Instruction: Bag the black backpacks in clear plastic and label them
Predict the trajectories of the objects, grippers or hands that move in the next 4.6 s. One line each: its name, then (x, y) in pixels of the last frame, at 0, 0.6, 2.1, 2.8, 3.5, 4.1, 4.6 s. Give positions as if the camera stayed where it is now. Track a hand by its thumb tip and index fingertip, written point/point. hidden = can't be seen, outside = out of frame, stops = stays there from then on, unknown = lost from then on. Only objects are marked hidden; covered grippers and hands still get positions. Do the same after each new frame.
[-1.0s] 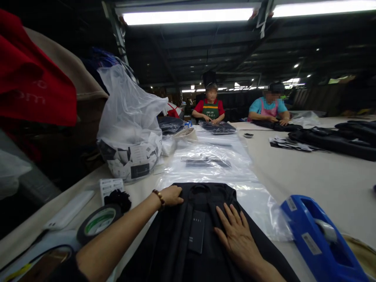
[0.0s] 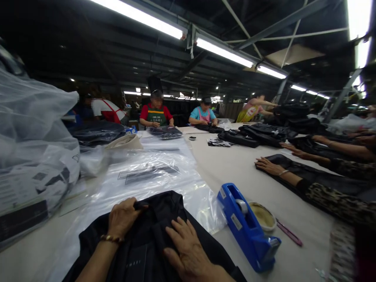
black backpack: (154, 251) (145, 234) (148, 226) (149, 263) stops
clear plastic packing bag: (150, 184) (150, 184) (144, 186) (143, 181) (142, 182) (143, 185) (146, 184)
left hand: (144, 205)/(136, 210) (137, 201)/(137, 211) (138, 220)/(128, 234) (136, 195)/(139, 193) (117, 193)/(115, 198) (45, 218)/(58, 222) (52, 232)/(56, 230)
right hand: (163, 257)/(164, 232) (256, 213)/(253, 209) (149, 199)/(152, 203) (149, 175)/(153, 181) (149, 191)/(150, 188) (193, 179)/(190, 183) (188, 180)/(188, 184)

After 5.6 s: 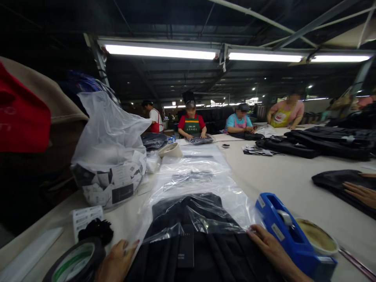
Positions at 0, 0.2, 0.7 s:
left hand: (135, 244)/(132, 249) (144, 242)/(144, 230) (138, 254)/(137, 258)

